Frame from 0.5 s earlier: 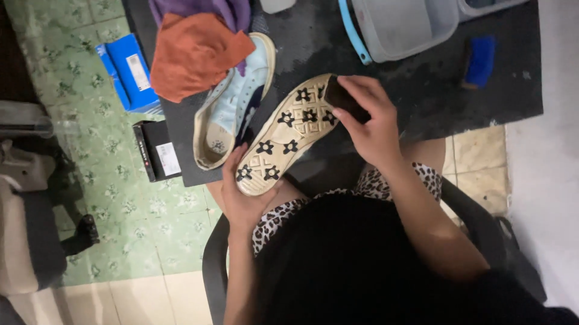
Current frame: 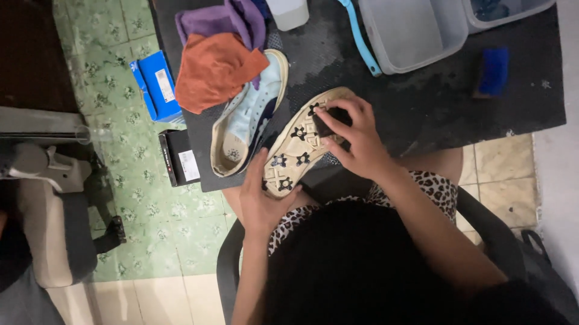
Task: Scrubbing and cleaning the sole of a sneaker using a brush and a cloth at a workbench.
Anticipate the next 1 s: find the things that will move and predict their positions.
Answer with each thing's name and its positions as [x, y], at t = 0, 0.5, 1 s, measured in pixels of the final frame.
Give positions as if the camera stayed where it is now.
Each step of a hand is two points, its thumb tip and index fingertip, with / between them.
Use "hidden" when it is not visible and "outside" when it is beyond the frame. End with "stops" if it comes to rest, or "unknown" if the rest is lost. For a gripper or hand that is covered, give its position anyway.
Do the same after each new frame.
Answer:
dark scrubbing sponge: [333, 124] [315, 136] [323, 140]
right hand: [325, 137]/[316, 113] [299, 153]/[288, 138] [317, 152]/[307, 139]

